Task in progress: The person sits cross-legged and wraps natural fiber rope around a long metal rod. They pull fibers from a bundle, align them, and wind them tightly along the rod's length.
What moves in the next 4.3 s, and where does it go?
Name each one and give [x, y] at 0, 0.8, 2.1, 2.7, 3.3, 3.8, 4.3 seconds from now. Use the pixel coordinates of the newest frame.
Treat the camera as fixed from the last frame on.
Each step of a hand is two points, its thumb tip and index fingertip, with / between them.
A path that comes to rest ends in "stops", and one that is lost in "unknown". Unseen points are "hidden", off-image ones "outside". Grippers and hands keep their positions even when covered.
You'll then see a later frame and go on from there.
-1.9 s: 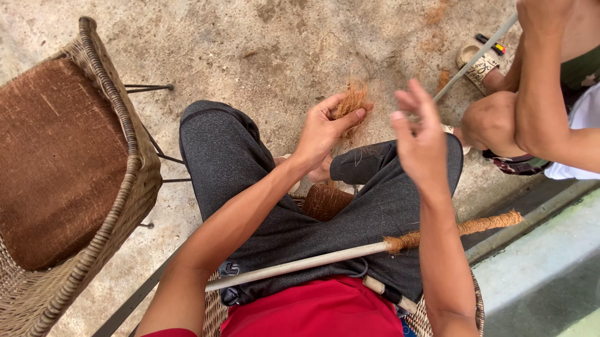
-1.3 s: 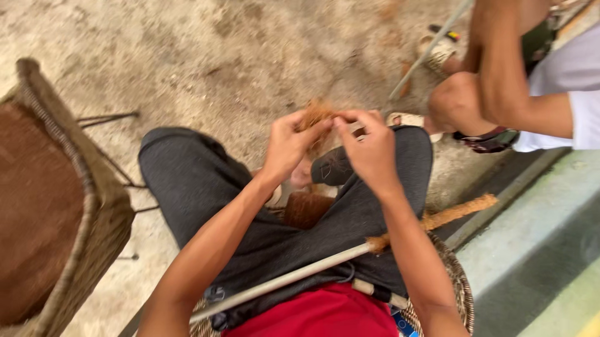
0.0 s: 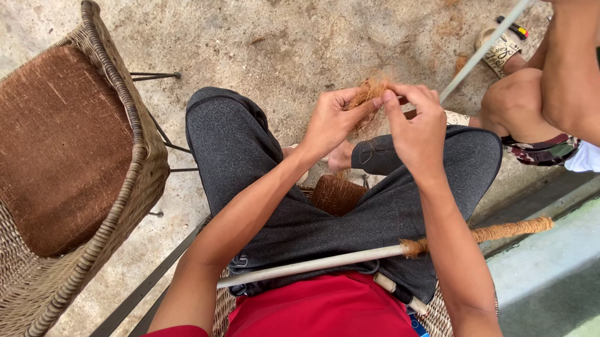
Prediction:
tuft of brown coconut fiber: [367, 96] [359, 94] [347, 83] [300, 67] [276, 80] [329, 89] [333, 93]
left hand: [377, 104]/[384, 97] [367, 101]/[375, 78] [363, 98]/[370, 79] [321, 65]/[324, 77] [290, 62]/[296, 67] [350, 86]/[356, 84] [352, 87]/[369, 77]
right hand: [391, 94]/[391, 85] [389, 106]/[389, 101] [405, 90]/[401, 89] [409, 90]/[404, 93] [474, 75]/[460, 81] [423, 89]/[414, 92] [399, 81]/[394, 78]

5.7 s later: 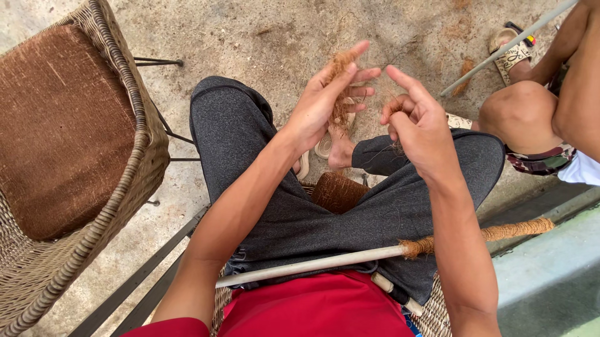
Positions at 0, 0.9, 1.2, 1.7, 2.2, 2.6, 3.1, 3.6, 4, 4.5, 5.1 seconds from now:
tuft of brown coconut fiber: [340, 82] [329, 76] [354, 86] [342, 79] [347, 86] [346, 91] [341, 91] [341, 87] [330, 81] [333, 81] [329, 95]
left hand: [352, 68]/[363, 45] [350, 77]/[353, 60] [374, 99]/[381, 57] [362, 80]/[370, 74] [371, 92]/[381, 77] [369, 94]/[374, 90] [358, 97]/[362, 92] [360, 92]/[366, 80] [347, 81]/[352, 73] [346, 76]/[354, 75] [338, 68]/[350, 72]
right hand: [392, 117]/[389, 69] [422, 106]/[417, 63] [417, 111]/[410, 66] [404, 116]/[394, 75] [401, 112]/[392, 72] [406, 114]/[396, 73] [475, 101]/[474, 47] [378, 96]/[375, 89] [398, 86]/[400, 89] [486, 70]/[462, 100] [373, 115]/[359, 97]

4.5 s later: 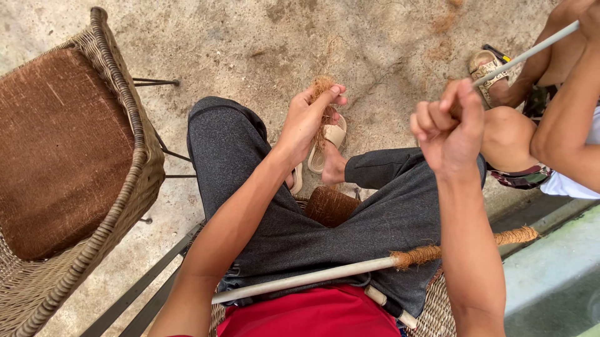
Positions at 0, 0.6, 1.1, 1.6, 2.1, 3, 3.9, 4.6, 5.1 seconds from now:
tuft of brown coconut fiber: [323, 95] [320, 108] [317, 106] [315, 106] [318, 106] [336, 97] [332, 112] [331, 116] [317, 106]
left hand: [335, 90]/[343, 90] [327, 83]/[339, 87] [324, 84]/[337, 85] [321, 84]/[333, 86] [325, 86]/[340, 82] [327, 85]/[344, 68] [348, 112]/[356, 83] [343, 119]/[354, 103] [334, 111]/[343, 104]
right hand: [463, 85]/[443, 112] [362, 127]/[348, 110] [377, 113]/[364, 85] [418, 95]/[416, 69] [425, 86]/[411, 69] [353, 113]/[353, 102] [334, 130]/[332, 129] [336, 134]/[339, 141] [335, 125]/[334, 84]

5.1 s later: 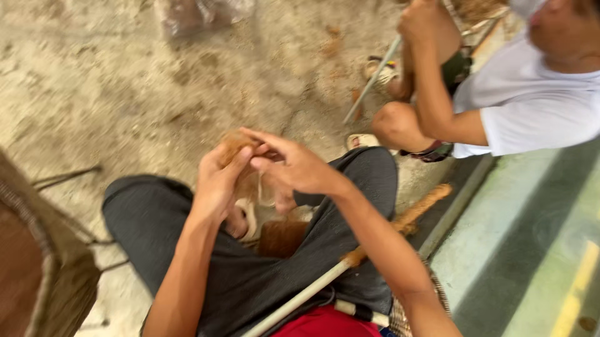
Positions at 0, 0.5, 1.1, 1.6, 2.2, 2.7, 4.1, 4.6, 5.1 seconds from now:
tuft of brown coconut fiber: [235, 150] [268, 150] [263, 146] [262, 160] [272, 167] [264, 158] [268, 144] [259, 172] [254, 173]
left hand: [253, 148]/[261, 139] [266, 154]/[276, 132] [265, 153]/[267, 122] [268, 162]/[275, 137] [248, 144]/[255, 132] [248, 146]/[253, 139] [241, 142]/[240, 116] [231, 168]/[236, 132] [227, 162]/[228, 127]
right hand: [254, 162]/[245, 126] [273, 156]/[267, 154] [265, 165]/[255, 164] [259, 177]/[254, 185] [264, 176]/[260, 186] [260, 167]/[257, 169] [272, 139]/[254, 133] [256, 179]/[246, 150] [252, 178]/[238, 146]

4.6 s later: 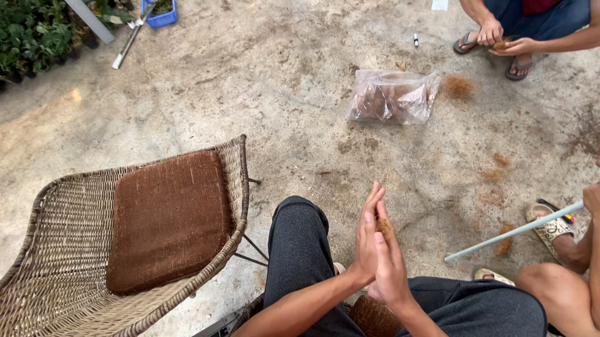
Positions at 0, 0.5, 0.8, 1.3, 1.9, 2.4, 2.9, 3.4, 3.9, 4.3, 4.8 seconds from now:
tuft of brown coconut fiber: [383, 229] [380, 228] [413, 236] hidden hidden [363, 222] [380, 218] [396, 214] [375, 212] [417, 224] [395, 226]
left hand: [368, 214]/[382, 191] [368, 208]/[377, 185] [400, 240]/[409, 211] [377, 210]/[382, 186] [370, 212]/[378, 195] [355, 196]/[360, 177] [377, 212]/[382, 194] [391, 219]/[396, 202] [372, 204]/[376, 182] [413, 246]/[412, 228] [387, 222]/[390, 198]
right hand: [379, 233]/[378, 207] [380, 231]/[377, 201] [421, 206]/[427, 175] [396, 215]/[395, 188] [380, 216]/[380, 191] [361, 232]/[361, 211] [389, 222]/[384, 205] [403, 194]/[403, 175] [385, 222]/[383, 201] [434, 194]/[430, 174] [402, 237]/[392, 211]

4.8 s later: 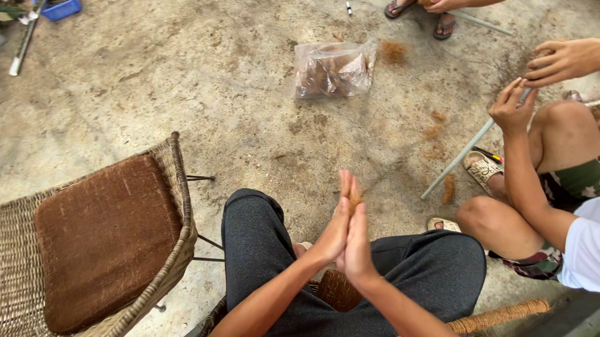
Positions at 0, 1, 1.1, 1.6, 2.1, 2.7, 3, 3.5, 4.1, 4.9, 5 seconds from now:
tuft of brown coconut fiber: [354, 199] [369, 172] [363, 174] [361, 178] [361, 182] [362, 181] [360, 182] [368, 180] [365, 173] [371, 175] [362, 179]
left hand: [345, 197]/[347, 172] [364, 184]/[368, 174] [358, 180]/[362, 172] [356, 182]/[356, 177] [356, 187]/[356, 182] [358, 185]/[358, 183] [354, 180]/[359, 177] [358, 184]/[360, 182] [352, 174]/[355, 170] [354, 180]/[357, 174] [352, 178]/[355, 175]
right hand: [361, 209]/[350, 185] [397, 159]/[372, 149] [382, 164]/[364, 159] [368, 173]/[367, 171] [365, 181]/[363, 178] [364, 188]/[362, 185] [368, 185]/[366, 182] [370, 185]/[366, 182] [371, 181]/[369, 178] [366, 185]/[365, 181] [364, 186]/[364, 181]

